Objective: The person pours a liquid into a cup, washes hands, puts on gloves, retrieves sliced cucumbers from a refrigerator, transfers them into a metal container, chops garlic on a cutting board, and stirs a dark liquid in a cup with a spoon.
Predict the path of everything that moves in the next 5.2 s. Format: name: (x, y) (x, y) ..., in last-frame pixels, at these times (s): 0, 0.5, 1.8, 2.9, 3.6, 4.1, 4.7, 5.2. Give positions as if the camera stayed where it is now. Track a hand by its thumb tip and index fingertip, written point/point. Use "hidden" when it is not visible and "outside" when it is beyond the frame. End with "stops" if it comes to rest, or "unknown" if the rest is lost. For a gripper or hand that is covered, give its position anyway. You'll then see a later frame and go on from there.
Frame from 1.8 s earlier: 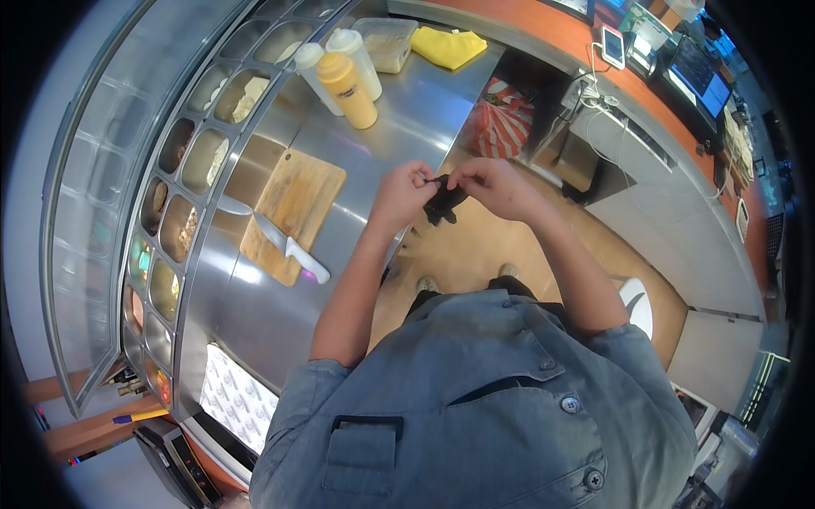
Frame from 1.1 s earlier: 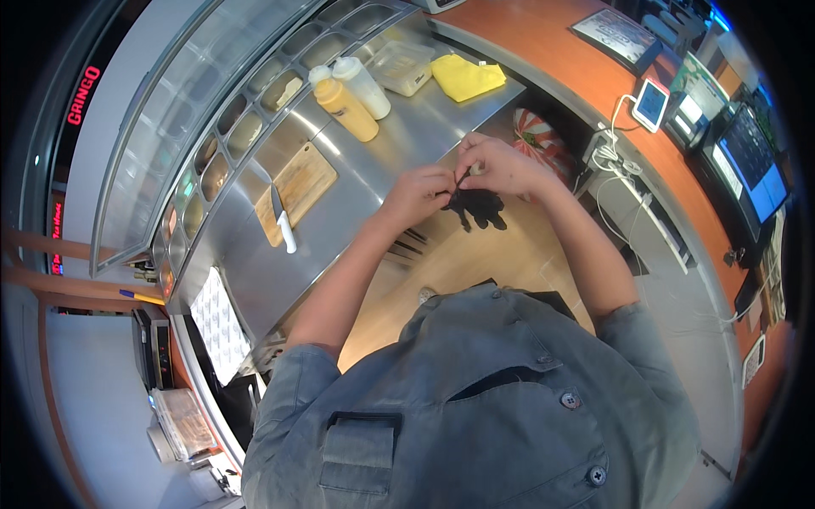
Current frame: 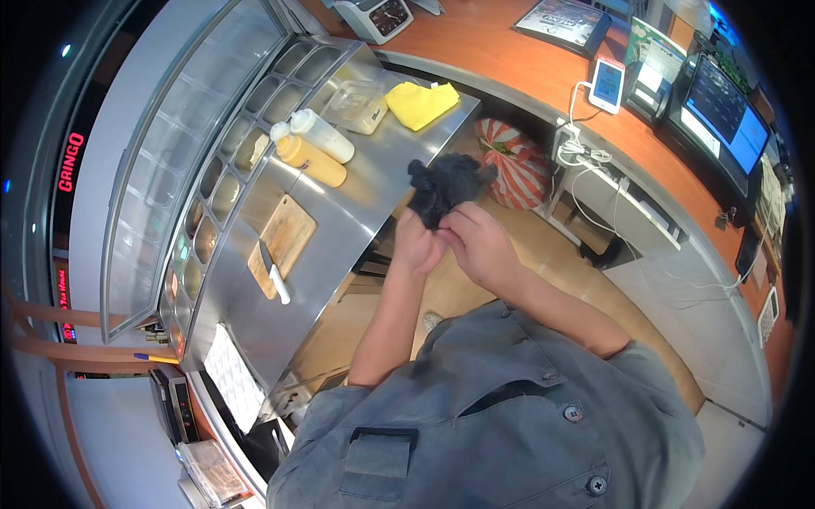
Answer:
left hand: (420, 192)/(435, 174) (373, 188)/(394, 168) (395, 224)/(388, 203) (295, 220)/(317, 202) (303, 198)/(304, 181) (281, 231)/(322, 178) (287, 214)/(303, 175) (258, 223)/(262, 183)
right hand: (445, 239)/(446, 228) (406, 256)/(412, 243) (398, 234)/(393, 232) (355, 252)/(358, 239) (355, 245)/(358, 239) (369, 185)/(368, 193) (353, 254)/(354, 248) (337, 256)/(329, 238)

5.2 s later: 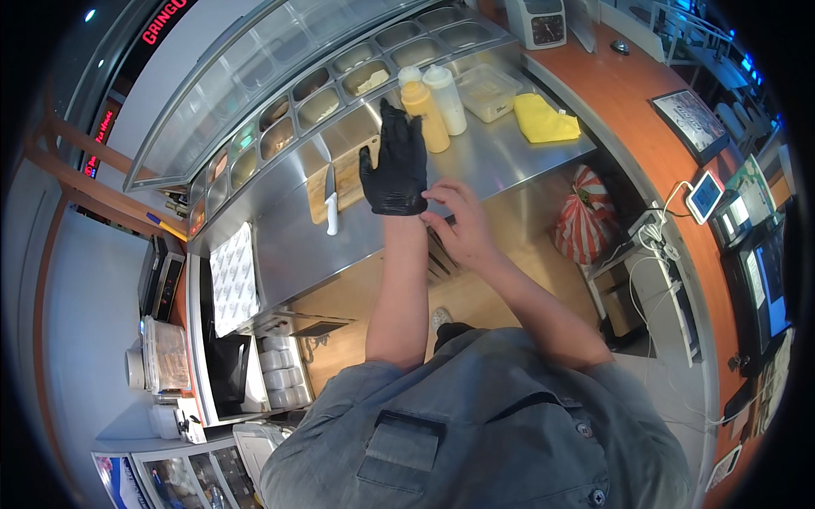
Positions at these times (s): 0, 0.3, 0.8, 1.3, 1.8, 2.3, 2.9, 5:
stainless steel refrigerator door: hidden hidden hidden hidden hidden (478, 213) (511, 240) hidden
left hand: (361, 144)/(385, 110) (434, 139)/(417, 120) (375, 123)/(435, 96) (448, 144)/(441, 134) (427, 164)/(436, 154) (396, 251)/(384, 262) (465, 219)/(459, 232) (509, 280)/(512, 280)
right hand: (429, 215)/(432, 194) (432, 207)/(432, 207) (432, 212)/(440, 197) (444, 193)/(443, 191) (426, 242)/(426, 233) (414, 260)/(423, 240) (484, 324)/(483, 323) unknown

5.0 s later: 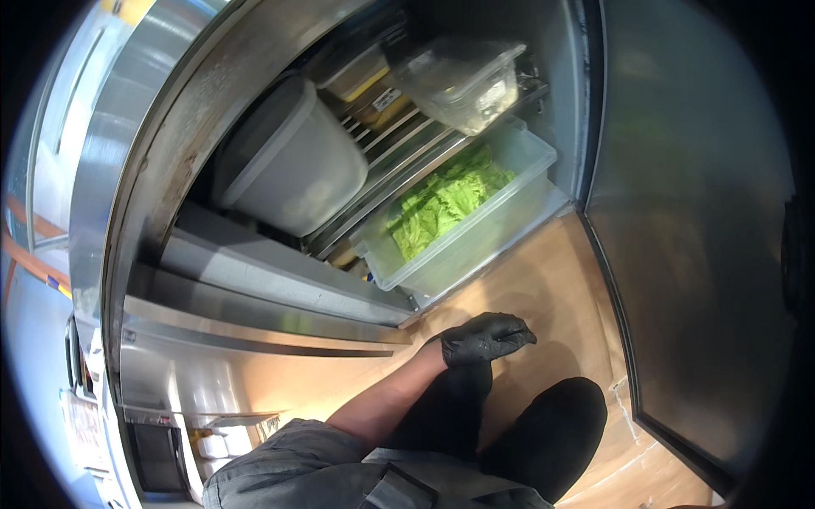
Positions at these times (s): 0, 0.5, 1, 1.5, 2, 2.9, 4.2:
stainless steel refrigerator door: hidden hidden hidden (708, 233) (617, 294) hidden hidden
white plastic tub of cucumber slices: (293, 159) (293, 159) (318, 176) (335, 313) outside (49, 405) (60, 340)
left hand: (525, 345)/(532, 339) (365, 227)/(319, 185) (374, 115)/(344, 116) (415, 397)/(367, 354) unknown

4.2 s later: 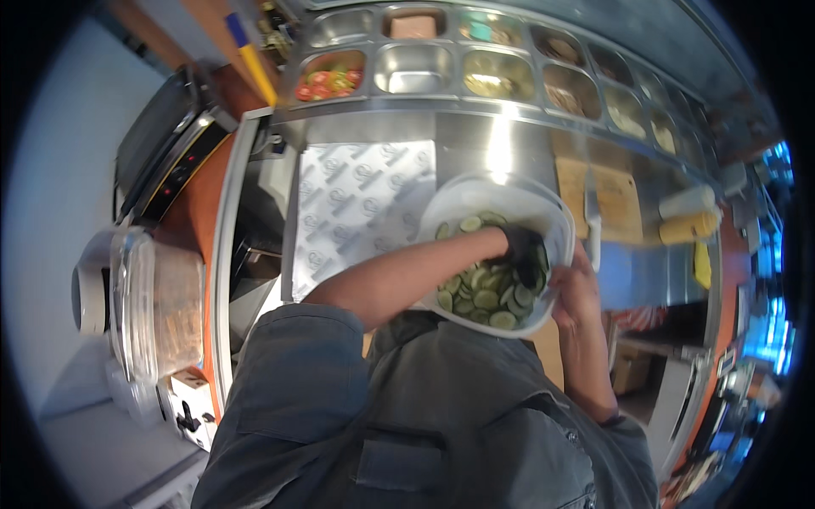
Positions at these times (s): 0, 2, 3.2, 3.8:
white plastic tub of cucumber slices: (494, 255) (509, 241) (508, 229) (517, 249)
handful of cucumber slices: (528, 265) (414, 98) (367, 33) (367, 33)
left hand: (521, 284)/(539, 256) (384, 66)/(397, 46) (495, 216)/(496, 176) (501, 271)/(494, 222)
right hand: (549, 280)/(549, 222) (557, 281)/(561, 236) (543, 275)/(558, 226) (540, 289)/(562, 245)

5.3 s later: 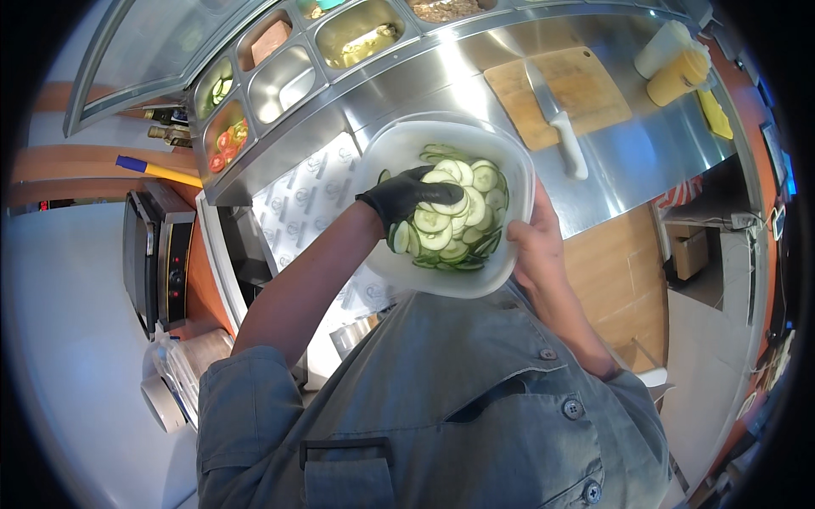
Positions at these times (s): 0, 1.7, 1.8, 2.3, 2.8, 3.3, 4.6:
white plastic tub of cucumber slices: (444, 207) (433, 217) (436, 218) (450, 213) (442, 209) (444, 208) (463, 200)
handful of cucumber slices: (446, 204) (217, 88) (217, 88) (217, 88) (217, 88) (217, 88) hidden
handful of cucumber slices: hidden hidden hidden hidden hidden (484, 194) (215, 88)
left hand: (460, 192)/(468, 181) (481, 187)/(472, 169) (481, 191)/(486, 179) (478, 227)/(496, 194) (499, 226)/(506, 201) (496, 218)/(504, 193) (185, 84)/(195, 81)
right hand: (506, 230)/(515, 163) (489, 237)/(511, 178) (477, 237)/(497, 174) (487, 226)/(509, 167) (496, 231)/(515, 173) (507, 232)/(515, 163) (529, 223)/(528, 165)

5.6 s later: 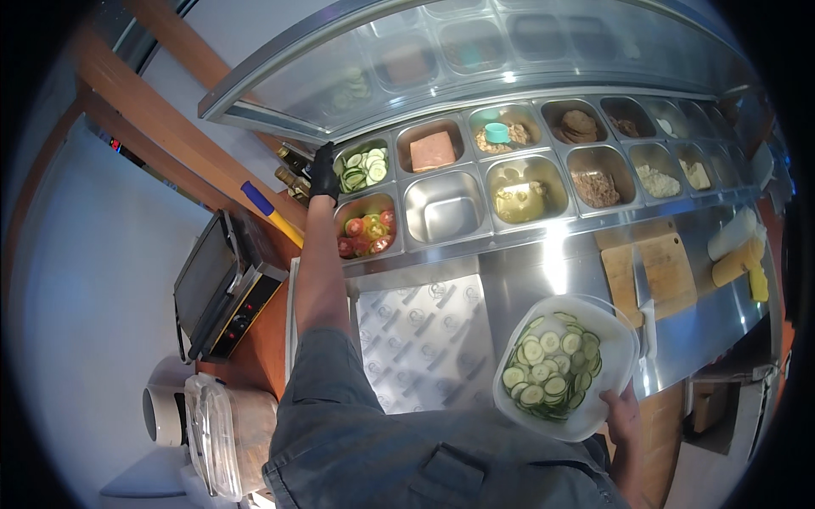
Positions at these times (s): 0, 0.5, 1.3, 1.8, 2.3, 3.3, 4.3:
stainless steel refrigerator door: hidden hidden (667, 331) (679, 329) (699, 387) (701, 361) hidden
white plastic tub of cucumber slices: (565, 366) (607, 373) (685, 444) (621, 453) (662, 375) hidden hidden
left hand: (326, 147)/(331, 141) (384, 188)/(395, 190) (652, 389)/(659, 362) (657, 403)/(656, 391) (650, 427)/(652, 427) (612, 466)/(605, 464) (347, 197)/(340, 194)
right hand: (605, 399)/(615, 364) (621, 438)/(617, 417) (671, 474)/(685, 463) (624, 472)/(635, 459) (662, 403)/(671, 390) (661, 432)/(665, 411) (643, 333)/(655, 318)

